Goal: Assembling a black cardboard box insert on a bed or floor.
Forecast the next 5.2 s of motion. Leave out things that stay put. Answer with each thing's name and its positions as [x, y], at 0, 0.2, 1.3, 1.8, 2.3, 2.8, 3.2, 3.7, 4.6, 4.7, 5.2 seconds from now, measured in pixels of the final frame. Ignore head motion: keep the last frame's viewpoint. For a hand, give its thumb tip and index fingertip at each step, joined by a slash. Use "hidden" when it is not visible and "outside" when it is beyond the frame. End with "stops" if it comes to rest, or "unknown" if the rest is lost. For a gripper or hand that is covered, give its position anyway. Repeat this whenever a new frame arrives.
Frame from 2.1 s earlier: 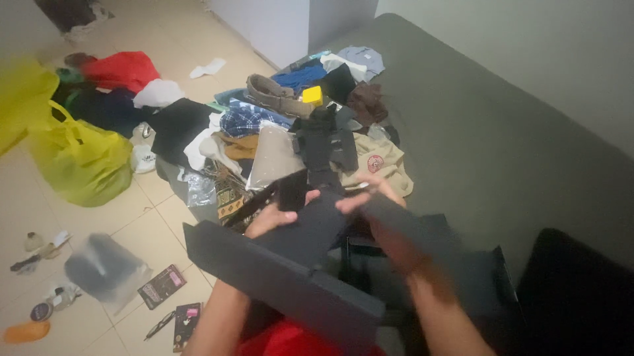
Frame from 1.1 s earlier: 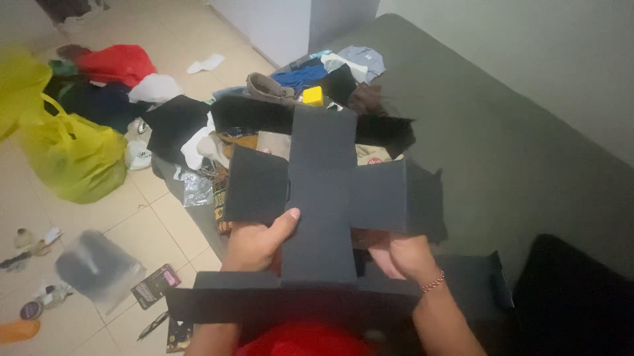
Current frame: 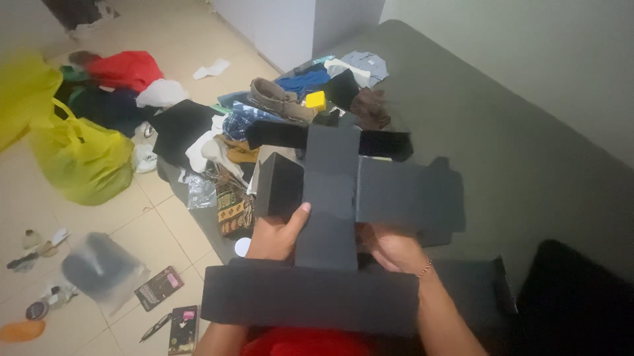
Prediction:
large black cardboard insert with long flaps: [330, 198] [327, 207] [308, 224] [306, 209] [314, 205] [309, 206] [307, 209] [309, 207] [313, 192] [313, 192] [305, 190]
left hand: [306, 213]/[304, 221] [304, 213]/[305, 233] [266, 190]/[310, 187] [269, 191]/[307, 186] [241, 213]/[271, 206] [233, 225]/[260, 217] [274, 199]/[298, 191] [284, 195]/[302, 188] [299, 196]/[319, 202] [298, 196]/[318, 199] [289, 196]/[304, 196]
right hand: [371, 218]/[360, 228] [375, 204]/[362, 206] [348, 224]/[358, 222] [355, 261]/[354, 262] [368, 278]/[368, 270] [390, 277]/[390, 265] [382, 265]/[381, 250] [367, 244]/[363, 230] [338, 223]/[341, 202] [337, 223]/[341, 202] [391, 207]/[423, 187]

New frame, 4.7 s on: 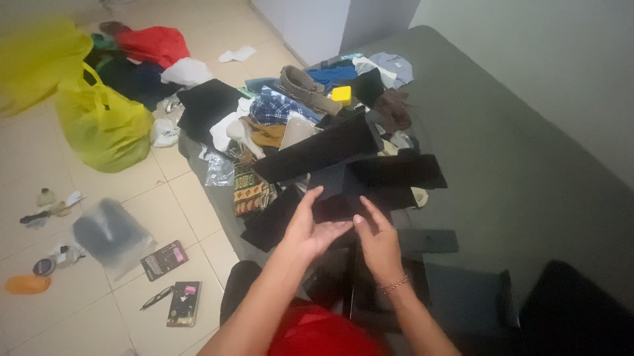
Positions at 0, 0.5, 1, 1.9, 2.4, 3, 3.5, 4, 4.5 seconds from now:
left hand: [320, 188]/[337, 194] [312, 187]/[325, 189] [304, 181]/[329, 175] [307, 192]/[330, 184] [318, 190]/[345, 195] [313, 188]/[332, 189] [322, 195]/[333, 187] [327, 201]/[331, 183] [332, 190]/[339, 190]
right hand: [356, 218]/[361, 198] [414, 208]/[449, 192] [346, 256]/[344, 226] [430, 200]/[432, 175] [396, 186]/[397, 152] [354, 236]/[382, 171] [342, 233]/[380, 183] [355, 221]/[368, 199] [374, 199]/[364, 191]

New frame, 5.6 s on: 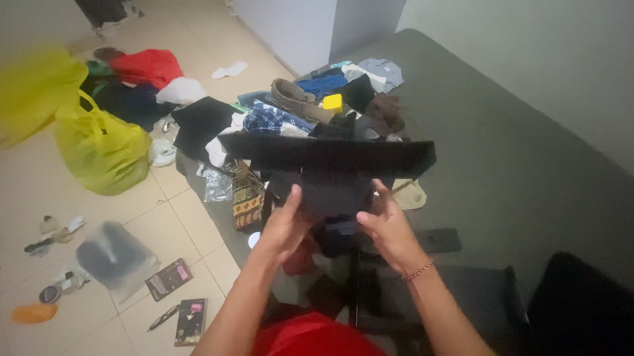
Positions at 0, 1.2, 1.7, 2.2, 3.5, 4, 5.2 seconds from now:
large black cardboard insert with long flaps: [332, 188] [321, 202] [336, 201] [339, 202] [341, 208] [320, 205] [317, 211]
left hand: [294, 187]/[317, 184] [278, 180]/[312, 176] [308, 188]/[332, 200] [310, 187]/[334, 201] [299, 200]/[315, 206] [268, 209]/[294, 214] [302, 215]/[310, 214]
right hand: [359, 216]/[372, 181] [343, 214]/[354, 184] [375, 200]/[370, 201] [386, 208]/[378, 203] [375, 202]/[378, 207] [347, 246]/[355, 225] [387, 234]/[384, 220]

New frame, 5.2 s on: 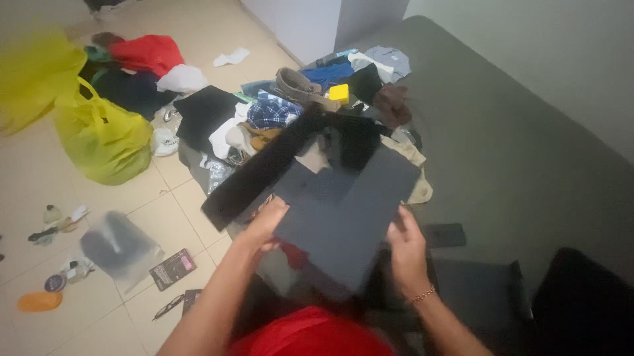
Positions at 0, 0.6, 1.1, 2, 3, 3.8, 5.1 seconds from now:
large black cardboard insert with long flaps: [322, 203] [334, 209] [350, 208] [341, 208] stops
left hand: [307, 206]/[314, 205] [324, 235]/[328, 232] [324, 264]/[311, 225] [303, 202]/[296, 187] [306, 200]/[325, 209] [307, 202]/[304, 211] [275, 188]/[323, 197]
right hand: [393, 226]/[390, 212] [367, 205]/[385, 194] [408, 193]/[395, 194] [380, 198]/[395, 175] [379, 196]/[373, 190] [378, 198]/[374, 191] [379, 191]/[364, 186]

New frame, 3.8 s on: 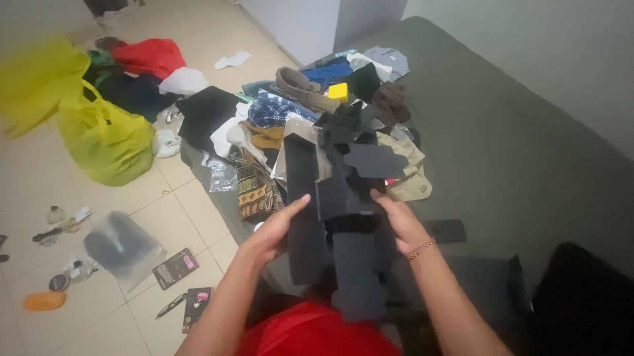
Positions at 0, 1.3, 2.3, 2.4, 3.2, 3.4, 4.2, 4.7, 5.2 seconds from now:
large black cardboard insert with long flaps: [342, 203] [342, 203] [335, 197] [336, 196] [339, 182] [343, 186] [333, 195] [354, 196] [357, 198]
left hand: [306, 198]/[303, 207] [273, 183]/[321, 191] [269, 180]/[307, 192] [275, 179]/[311, 189] [317, 190]/[298, 178] [320, 196]/[296, 178] [299, 185]/[288, 163] [329, 237]/[327, 178] [275, 274]/[310, 248]
right hand: [376, 192]/[372, 187] [375, 184]/[361, 180] [366, 190]/[391, 168] [365, 187]/[392, 166] [356, 191]/[388, 161] [356, 191]/[396, 151] [382, 145]/[371, 145] [364, 189]/[365, 184] [386, 175]/[376, 185]

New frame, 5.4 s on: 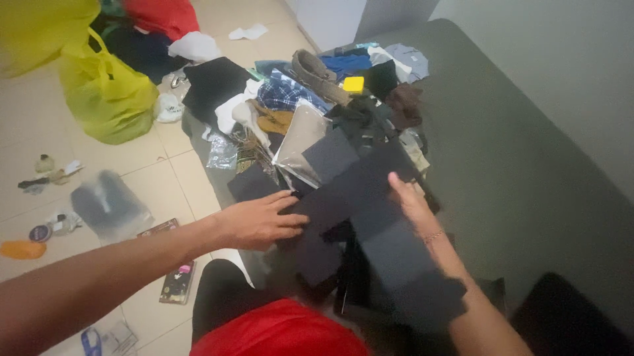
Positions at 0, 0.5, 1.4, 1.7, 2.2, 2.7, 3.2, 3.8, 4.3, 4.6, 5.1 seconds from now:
large black cardboard insert with long flaps: [357, 198] [375, 202] [404, 308] [426, 321] [433, 300] [505, 307] [487, 229] [435, 229] [422, 224] [425, 215] [394, 198]
black cardboard insert with cutout: [356, 137] [356, 137] [356, 137] [356, 137] [362, 132] [357, 136] [333, 142] [352, 134] [329, 156] [356, 148] [394, 154]
left hand: [267, 249]/[301, 231] [292, 197]/[296, 187] [326, 227]/[329, 228] [333, 206]/[335, 211] [343, 134]/[323, 128] [312, 148]/[314, 151] [269, 114]/[285, 117] [283, 125]/[299, 126] [267, 151]/[276, 155] [316, 175]/[322, 181] [360, 157]/[359, 172]
right hand: [394, 176]/[380, 183] [403, 177]/[378, 174] [434, 322]/[413, 320] [447, 327]/[428, 323] [449, 325]/[430, 312] [526, 343]/[523, 343] [521, 260]/[506, 244] [478, 244]/[460, 239] [467, 242]/[452, 231] [463, 240]/[446, 228] [443, 231]/[414, 217]

